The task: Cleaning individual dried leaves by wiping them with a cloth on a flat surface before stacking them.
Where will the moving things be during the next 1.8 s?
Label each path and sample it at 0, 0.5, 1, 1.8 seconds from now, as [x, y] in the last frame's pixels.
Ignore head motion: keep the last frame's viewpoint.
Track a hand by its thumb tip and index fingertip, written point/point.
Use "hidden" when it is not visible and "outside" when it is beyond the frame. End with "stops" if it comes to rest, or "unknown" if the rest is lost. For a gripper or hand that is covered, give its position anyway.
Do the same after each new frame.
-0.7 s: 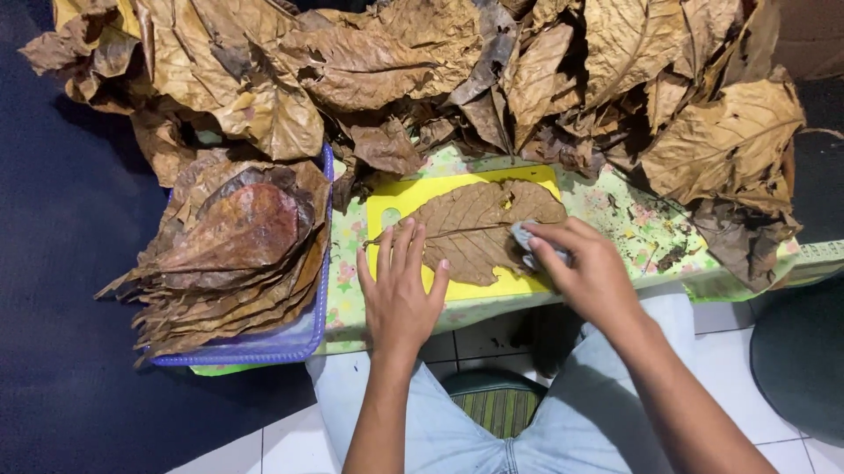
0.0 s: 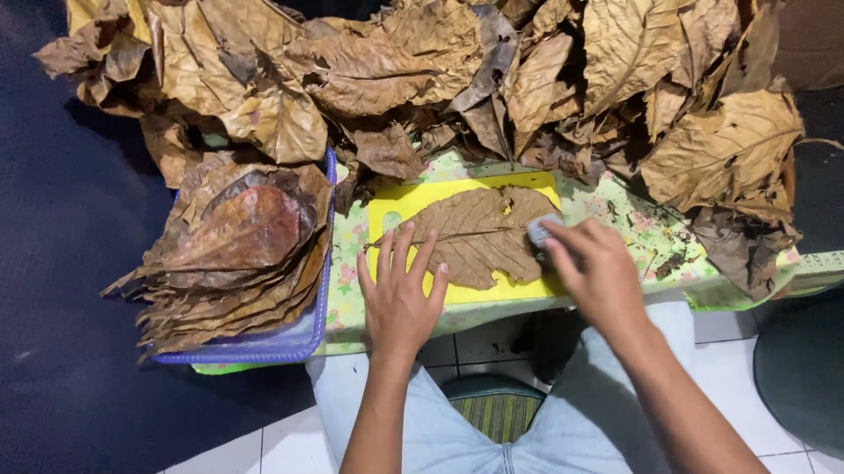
flat brown dried leaf with holes: [477, 234] [477, 234] [488, 251] [411, 247]
grey-blue wiping cloth: [545, 234] [592, 225] [584, 223] [596, 261]
left hand: [444, 267]/[434, 235] [443, 268]/[432, 237] [424, 289]/[432, 250] [317, 268]/[327, 251]
right hand: [547, 247]/[543, 230] [591, 232]/[589, 215] [582, 237]/[580, 213] [508, 234]/[465, 207]

